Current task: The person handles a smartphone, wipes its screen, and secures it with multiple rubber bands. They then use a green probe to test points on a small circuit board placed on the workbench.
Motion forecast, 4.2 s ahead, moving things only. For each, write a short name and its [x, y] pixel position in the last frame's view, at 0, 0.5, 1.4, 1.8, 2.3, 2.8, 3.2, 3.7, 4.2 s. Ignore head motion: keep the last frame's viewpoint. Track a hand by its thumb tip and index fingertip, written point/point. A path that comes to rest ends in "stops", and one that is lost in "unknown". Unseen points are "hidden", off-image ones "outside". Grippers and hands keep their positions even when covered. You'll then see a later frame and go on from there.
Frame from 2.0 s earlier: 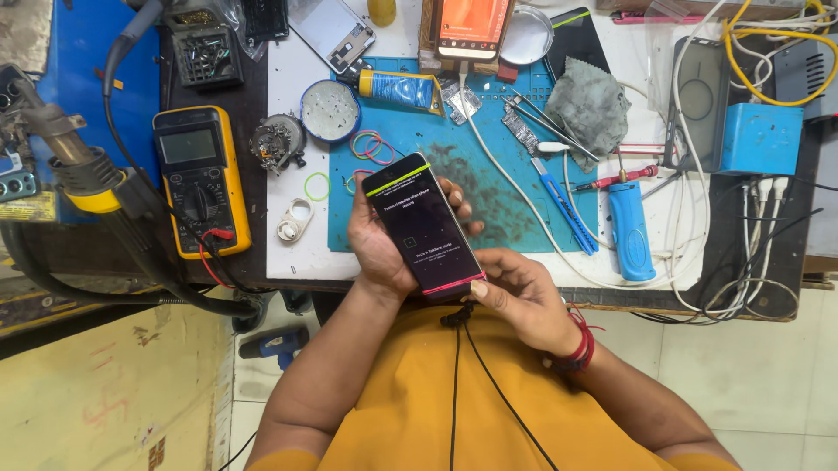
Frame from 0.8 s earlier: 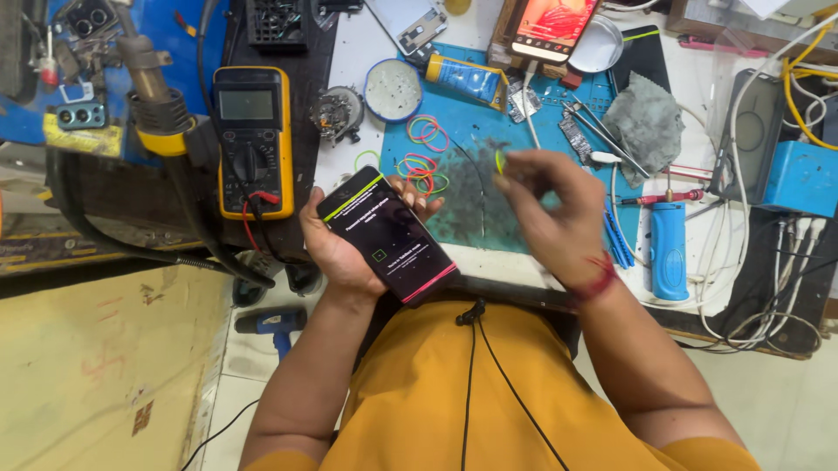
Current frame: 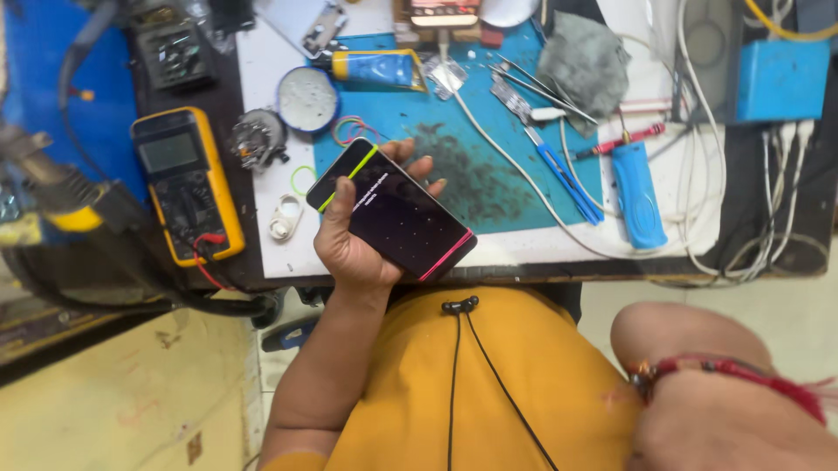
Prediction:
black smartphone: [392, 213] [415, 234] [457, 195] [427, 142] [457, 190] [483, 249] [444, 171] [458, 208] [466, 234]
yellow-green rubber band: [453, 219] [483, 251] [461, 202] [432, 157] [456, 198] [494, 229] [471, 179] [475, 205] [483, 226]
left hand: [333, 180]/[384, 143] [348, 209]/[393, 166] [459, 242]/[440, 160] [456, 206]/[422, 117] [464, 238]/[431, 161] [471, 280]/[491, 212] [471, 181]/[456, 127] [453, 246]/[450, 173] [456, 256]/[466, 196]
right hand: [551, 311]/[548, 238] [467, 263]/[458, 234] [481, 250]/[474, 228] [572, 294]/[551, 161] [482, 235]/[519, 145] [505, 221]/[469, 186] [546, 220]/[524, 196] [480, 205]/[489, 167] [486, 221]/[486, 199]

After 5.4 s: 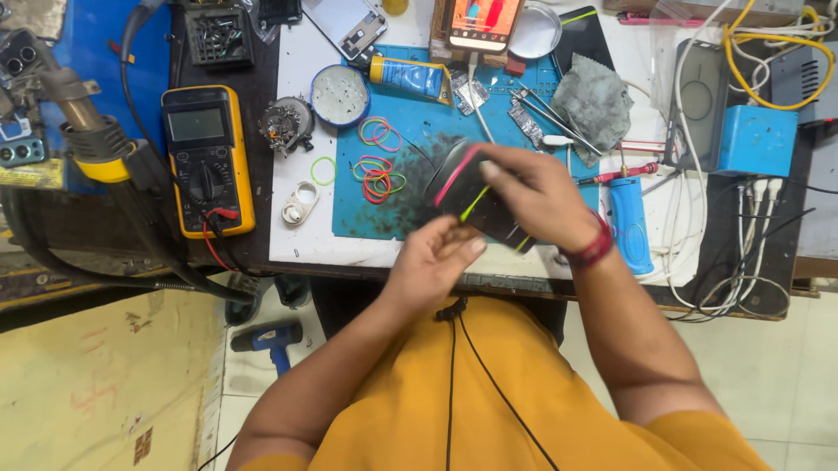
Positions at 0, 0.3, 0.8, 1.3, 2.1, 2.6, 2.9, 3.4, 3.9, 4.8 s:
black smartphone: [482, 200] [470, 198] [470, 198] [470, 198] [504, 206] [494, 212] [453, 137] [465, 176] [480, 201] [490, 215]
yellow-green rubber band: [474, 203] [451, 204] [451, 204] [451, 204] [455, 217] [458, 225] [452, 217] [442, 202] [451, 226] [458, 239]
pink-red rubber band: hidden hidden [440, 205] [522, 240] [526, 211] [492, 214] [502, 149] [475, 179] [485, 197] [495, 213]
left hand: [486, 244]/[488, 226] [455, 274]/[462, 267] [446, 220]/[428, 182] [477, 231]/[480, 226] [470, 219]/[496, 192] [472, 251]/[489, 168] [464, 162]/[453, 101] [474, 237]/[470, 150] [480, 250]/[476, 182] [481, 256]/[481, 178]
right hand: [484, 173]/[473, 152] [420, 168]/[415, 150] [456, 213]/[451, 199] [526, 256]/[520, 257] [514, 223]/[520, 198] [493, 270]/[483, 236] [712, 269]/[755, 189] [536, 203]/[551, 125] [546, 212]/[557, 196] [540, 216]/[560, 201]

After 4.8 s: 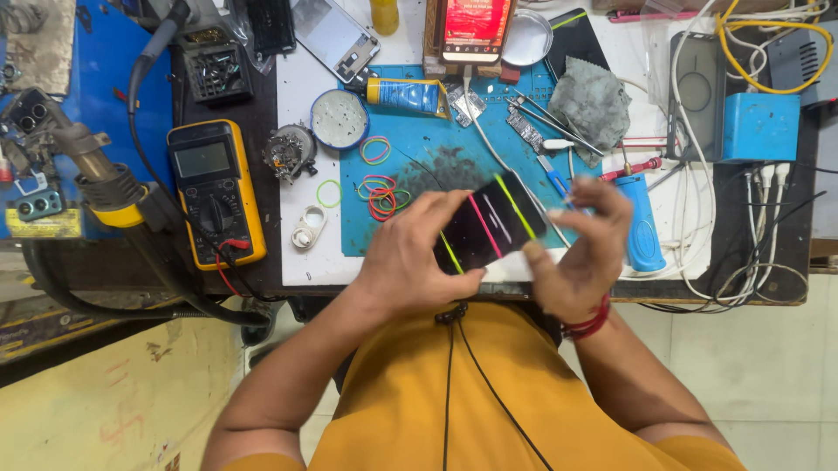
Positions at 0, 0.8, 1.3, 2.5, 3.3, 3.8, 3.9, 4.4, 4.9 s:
black smartphone: [479, 229] [471, 206] [470, 189] [470, 189] [483, 208] [490, 208] [492, 211] [462, 113] [507, 227]
yellow-green rubber band: [450, 254] [453, 234] [471, 214] hidden [489, 229] [502, 234] [503, 236] [464, 106] [506, 248]
pink-red rubber band: [484, 226] [476, 202] [470, 173] [470, 173] hidden hidden hidden [447, 88] hidden
pink-red rubber band: hidden hidden [384, 191] [547, 221] [519, 191] [550, 194] [557, 195] [607, 199] [510, 237]
yellow-green rubber band: hidden hidden [399, 200] [423, 232] [423, 232] [423, 232] [423, 232] [423, 232] hidden
left hand: [474, 270]/[467, 192] [486, 254]/[452, 180] [388, 201]/[380, 183] [514, 271]/[521, 217] [481, 275]/[510, 140] [495, 262]/[513, 163] [499, 258]/[520, 159] [521, 147]/[399, 31] [494, 294]/[529, 149]
right hand: [529, 227]/[548, 212] [526, 201]/[509, 175] [502, 175]/[519, 144] [520, 247]/[552, 183] [495, 212]/[543, 125] [502, 189]/[497, 153] [501, 191]/[493, 153] [693, 283]/[659, 289] [511, 239]/[521, 153]

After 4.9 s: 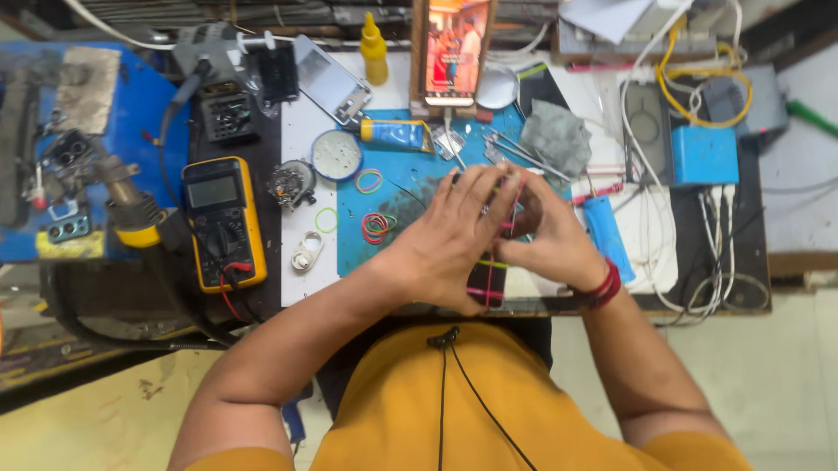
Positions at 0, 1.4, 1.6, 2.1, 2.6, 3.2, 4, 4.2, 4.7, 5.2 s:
black smartphone: [491, 242] [431, 231] [456, 237] [460, 241] [466, 248] [483, 262] [467, 181] [492, 252] [490, 251] hidden
yellow-green rubber band: [491, 263] [428, 214] [454, 222] [458, 229] [472, 229] [466, 205] [454, 163] [496, 233] [496, 235] hidden
pink-red rubber band: hidden [435, 251] [459, 258] [462, 265] [475, 264] [494, 290] [473, 201] [475, 226] [481, 276] hidden
pink-red rubber band: [495, 255] [415, 231] [445, 238] [443, 229] hidden hidden [448, 200] hidden hidden hidden
yellow-green rubber band: hidden [502, 227] [512, 236] [486, 280] [536, 249] [494, 219] [520, 239] [496, 255] [494, 268] hidden
left hand: [481, 306]/[506, 171] [439, 274]/[433, 247] [460, 287]/[451, 256] [454, 259]/[451, 256] [480, 313]/[457, 190] [490, 322]/[496, 214] [508, 254]/[419, 103] [486, 317]/[486, 174] [498, 324]/[488, 188] [426, 273]/[419, 247]
right hand: [496, 255]/[503, 180] [509, 220]/[500, 212] [522, 229]/[519, 222] [531, 318]/[519, 325] [497, 272]/[541, 199] [494, 273]/[484, 193] [589, 290]/[550, 195] [479, 281]/[514, 193] [501, 275]/[495, 252] [699, 254]/[708, 245]

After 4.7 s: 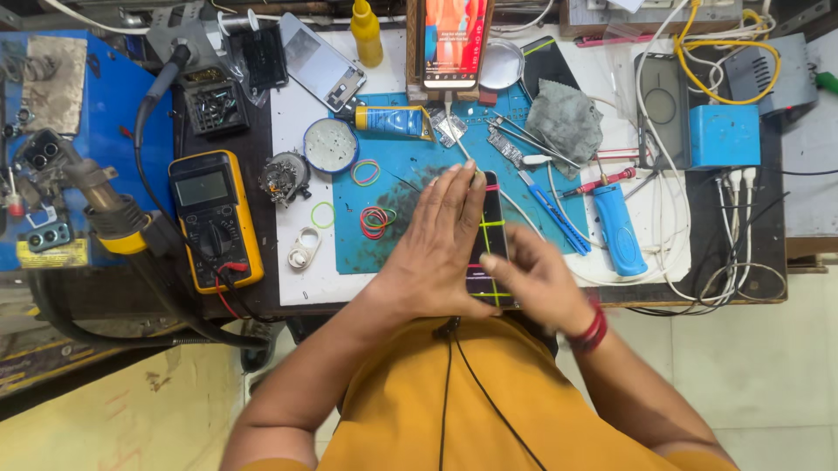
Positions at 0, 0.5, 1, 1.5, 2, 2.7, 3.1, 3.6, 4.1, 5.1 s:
small circuit board: [505, 147] [505, 147] [505, 147] [500, 132] [534, 125] [459, 227] [463, 225] [458, 222] stops
green probe with black cord: [828, 82] [828, 82] [828, 82] [828, 82] [828, 82] [828, 82] outside [656, 177] [536, 194] [524, 232]
left hand: [496, 316]/[479, 177] [420, 265]/[412, 240] [417, 247]/[405, 220] [437, 236]/[431, 218] [435, 240]/[429, 217] [440, 240]/[435, 210] [442, 239]/[435, 215] [436, 236]/[434, 209] [439, 236]/[434, 206] [443, 237]/[445, 215]
right hand: [498, 264]/[491, 240] [705, 232]/[715, 221] [720, 206]/[737, 192] [495, 158]/[503, 140] [521, 115]/[529, 96] [804, 127]/[777, 125] outside [623, 206]/[625, 208] [537, 218]/[540, 204] [498, 249]/[508, 248]

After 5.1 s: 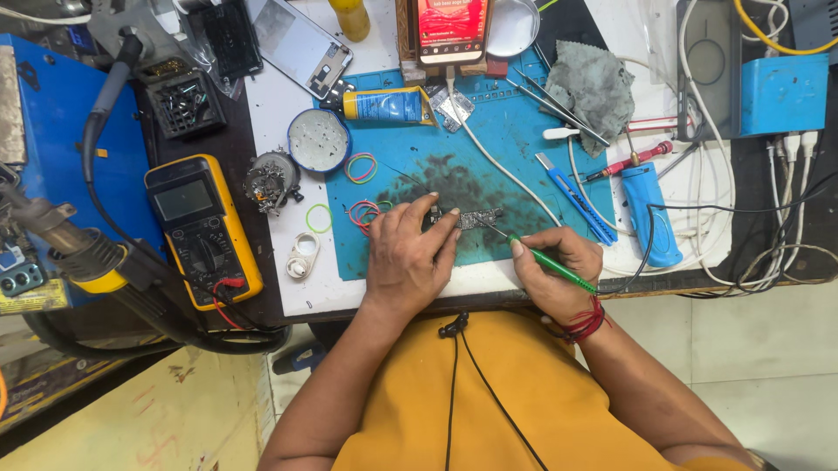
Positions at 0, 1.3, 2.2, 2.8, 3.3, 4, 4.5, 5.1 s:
green probe with black cord: [547, 262] hidden [621, 289] [561, 253] [543, 256] stops
left hand: [456, 236]/[456, 212] [461, 226]/[467, 204] [479, 245]/[444, 186] [473, 244]/[460, 207] [471, 243]/[464, 222] stops

